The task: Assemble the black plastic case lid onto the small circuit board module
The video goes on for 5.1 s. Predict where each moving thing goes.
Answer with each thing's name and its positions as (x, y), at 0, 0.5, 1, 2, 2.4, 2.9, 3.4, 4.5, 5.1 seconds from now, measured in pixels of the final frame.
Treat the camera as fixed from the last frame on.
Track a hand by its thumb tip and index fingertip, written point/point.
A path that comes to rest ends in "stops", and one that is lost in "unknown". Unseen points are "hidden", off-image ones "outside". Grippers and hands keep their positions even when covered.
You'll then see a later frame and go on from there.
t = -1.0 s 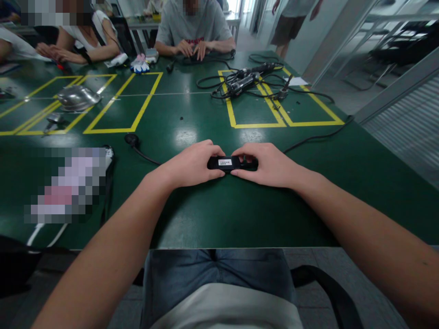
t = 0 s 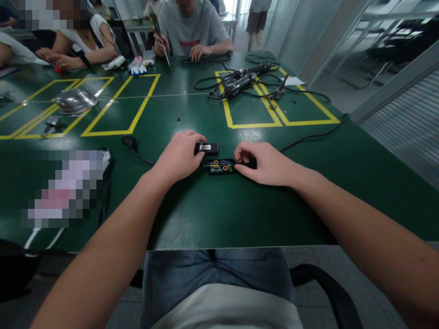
black plastic case lid with white label: (206, 148) (212, 148) (212, 148) (212, 148) (212, 148) (206, 148) (220, 152) (223, 163) (223, 163)
left hand: (202, 152)/(206, 145) (210, 167)/(209, 168) (203, 166)/(206, 165) (202, 166)/(204, 169) (201, 165)/(204, 169) (203, 152)/(207, 141) (219, 161)/(225, 149) (221, 173)/(227, 160) (220, 172)/(228, 160)
right hand: (236, 168)/(239, 163) (235, 167)/(237, 167) (241, 163)/(238, 164) (237, 166)/(240, 167) (238, 167)/(240, 167) (238, 167)/(239, 167) (245, 171)/(237, 153) (231, 174)/(229, 164) (230, 175)/(227, 163)

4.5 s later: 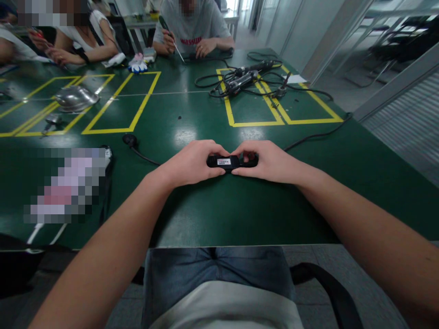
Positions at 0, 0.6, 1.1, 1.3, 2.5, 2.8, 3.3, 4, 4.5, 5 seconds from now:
black plastic case lid with white label: (224, 162) (224, 162) (224, 162) (224, 161) (223, 162) (224, 162) (223, 161) (210, 147) (210, 151) (211, 147)
left hand: (221, 171)/(228, 159) (220, 171)/(229, 159) (220, 171)/(228, 159) (220, 171)/(229, 159) (220, 171)/(227, 159) (221, 170)/(227, 160) (222, 169)/(227, 159) (205, 152)/(209, 146) (206, 159)/(207, 155) (207, 151)/(212, 145)
right hand: (231, 173)/(229, 163) (231, 174)/(228, 162) (231, 175)/(228, 162) (231, 175)/(229, 163) (231, 173)/(229, 163) (231, 173)/(229, 163) (231, 174)/(229, 163) (236, 166)/(236, 157) (235, 166)/(238, 166) (235, 166)/(237, 167)

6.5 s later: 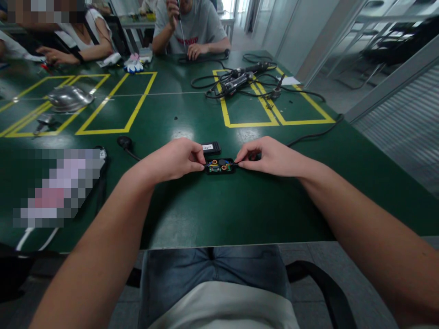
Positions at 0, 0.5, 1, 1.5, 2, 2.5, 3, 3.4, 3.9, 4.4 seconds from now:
black plastic case lid with white label: (209, 147) (209, 147) (208, 148) (221, 161) stops
left hand: (201, 169)/(201, 170) (202, 161)/(200, 166) (203, 154)/(208, 146) (214, 168)/(222, 156) (213, 172)/(219, 160) stops
right hand: (237, 168)/(234, 168) (234, 167)/(234, 167) (232, 166)/(234, 166) (240, 165)/(235, 149) (230, 171)/(226, 161) stops

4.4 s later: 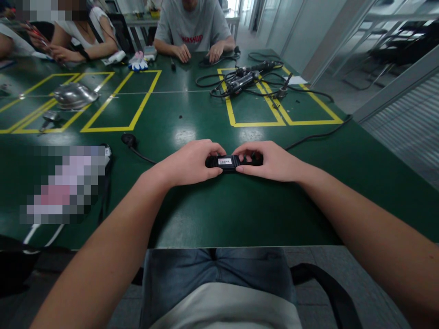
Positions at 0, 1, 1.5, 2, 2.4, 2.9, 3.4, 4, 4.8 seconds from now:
black plastic case lid with white label: (224, 162) (214, 147) (215, 147) (215, 147) (215, 147) (213, 147) (216, 144) (222, 160) (223, 161)
left hand: (217, 171)/(223, 159) (210, 152)/(209, 151) (212, 167)/(209, 168) (204, 167)/(207, 165) (200, 170)/(207, 168) (210, 150)/(216, 146) (211, 152)/(219, 140) (216, 168)/(226, 158) (214, 171)/(226, 161)
right hand: (235, 170)/(231, 162) (238, 168)/(241, 164) (238, 168)/(240, 166) (238, 167)/(241, 164) (243, 168)/(243, 167) (239, 166)/(240, 168) (237, 162)/(236, 165) (239, 168)/(232, 159) (232, 173)/(230, 163)

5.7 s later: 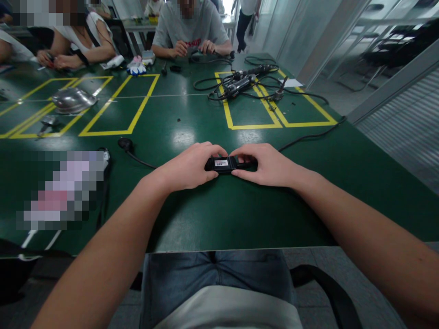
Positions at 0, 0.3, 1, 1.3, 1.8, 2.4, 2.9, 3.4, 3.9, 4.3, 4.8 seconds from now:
black plastic case lid with white label: (221, 164) (221, 163) (220, 164) (221, 163) (221, 164) (220, 163) (221, 163) (222, 156) (210, 147) (211, 151) (212, 151)
left hand: (214, 173)/(226, 160) (214, 174)/(225, 160) (214, 174)/(225, 160) (214, 173)/(225, 161) (214, 173)/(225, 161) (215, 174)/(224, 161) (214, 173)/(225, 161) (217, 165)/(220, 153) (203, 155)/(205, 150) (202, 157)/(209, 154) (203, 157)/(210, 153)
right hand: (232, 173)/(228, 165) (232, 174)/(228, 164) (231, 174)/(228, 164) (231, 174)/(228, 165) (231, 173)/(227, 164) (230, 174)/(227, 165) (231, 174)/(228, 164) (230, 174)/(227, 152) (234, 168)/(236, 165) stops

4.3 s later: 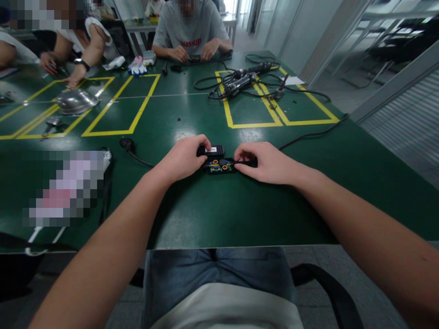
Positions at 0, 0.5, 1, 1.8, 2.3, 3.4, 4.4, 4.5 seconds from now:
left hand: (203, 156)/(209, 153) (203, 156)/(210, 152) (201, 154)/(211, 149) (206, 166)/(206, 165) (202, 167)/(203, 167) (200, 168)/(201, 170) (203, 154)/(210, 143) (204, 154)/(211, 146)

